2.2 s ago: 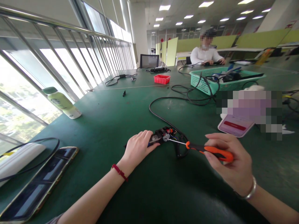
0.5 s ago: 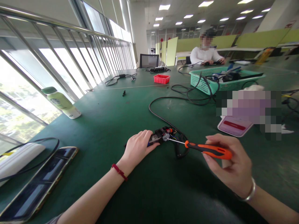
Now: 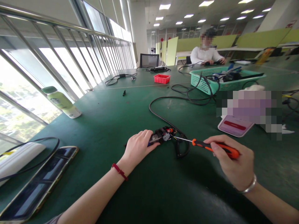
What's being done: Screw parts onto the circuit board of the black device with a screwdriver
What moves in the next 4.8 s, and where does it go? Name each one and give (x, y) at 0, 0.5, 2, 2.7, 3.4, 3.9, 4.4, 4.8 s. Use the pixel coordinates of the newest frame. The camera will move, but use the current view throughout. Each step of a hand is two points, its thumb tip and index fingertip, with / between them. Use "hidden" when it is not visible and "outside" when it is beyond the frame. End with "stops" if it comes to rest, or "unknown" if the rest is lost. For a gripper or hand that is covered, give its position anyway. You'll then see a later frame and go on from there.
right hand: (211, 144)/(207, 146) (208, 144)/(205, 145) (207, 146)/(211, 135) (207, 146)/(212, 135) (208, 146)/(212, 135) (212, 149)/(205, 150) (208, 148)/(202, 150) (207, 150)/(209, 140)

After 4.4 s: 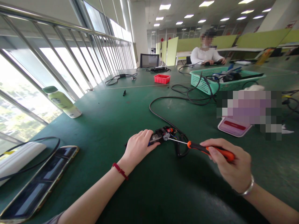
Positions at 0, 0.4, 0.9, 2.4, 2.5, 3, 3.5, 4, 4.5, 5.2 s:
right hand: (208, 147)/(202, 149) (207, 150)/(209, 139) (205, 150)/(205, 140) (206, 151)/(206, 142) (207, 151)/(209, 139) (205, 150)/(205, 143) (207, 149)/(210, 138) (205, 148)/(208, 139) (205, 150)/(206, 140) (203, 151)/(204, 144)

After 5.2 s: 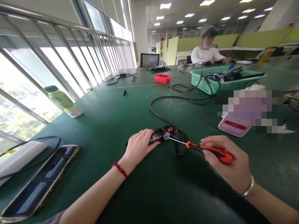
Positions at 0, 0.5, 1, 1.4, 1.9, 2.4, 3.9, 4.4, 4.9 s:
orange and black screwdriver: (202, 149) (202, 145) (202, 145) (202, 150) (206, 146) (206, 146) (205, 146) (204, 144) (203, 140)
right hand: (204, 151)/(205, 143) (205, 150)/(207, 138) (204, 150)/(206, 140) (206, 152)/(201, 152) (210, 145)/(205, 146) (208, 145)/(204, 145) (211, 143)/(206, 137) (209, 143)/(210, 136) (211, 144)/(214, 134)

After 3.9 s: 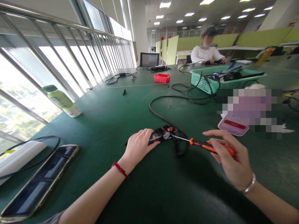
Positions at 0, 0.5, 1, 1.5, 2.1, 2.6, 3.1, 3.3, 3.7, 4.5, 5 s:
orange and black screwdriver: (205, 146) (204, 143) (203, 139) (203, 139) (203, 141) (203, 139) (204, 145) (203, 139) (203, 139) (203, 138) (198, 140)
right hand: (210, 142)/(206, 136) (209, 143)/(210, 135) (211, 143)/(214, 133) (210, 144)/(213, 135) (210, 144)/(212, 136) (209, 145)/(213, 135) (208, 145)/(209, 139) (209, 145)/(213, 135) (209, 145)/(212, 135) (209, 144)/(215, 129) (203, 142)/(203, 135)

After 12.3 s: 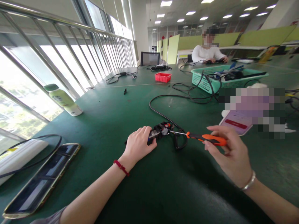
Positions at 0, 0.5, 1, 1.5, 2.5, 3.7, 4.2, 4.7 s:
orange and black screwdriver: (199, 138) (199, 140) (199, 139) (200, 136) (199, 137) (189, 152) (189, 156) (189, 158)
black corded device with open casing: (153, 133) (153, 133) (153, 133) (153, 133) (153, 133) (152, 133) (104, 130) (78, 136)
left hand: (153, 139)/(151, 133) (154, 139)/(151, 133) (153, 139)/(152, 133) (153, 138)/(151, 132) (153, 138)/(151, 132) (153, 138)/(152, 128) (109, 132)/(103, 132) (82, 136)/(76, 132)
right hand: (205, 142)/(207, 132) (205, 142)/(204, 134) (206, 141)/(207, 130) (207, 140)/(209, 130) (205, 141)/(208, 134) (190, 169)/(182, 158) (189, 168)/(181, 160) (189, 170)/(181, 162)

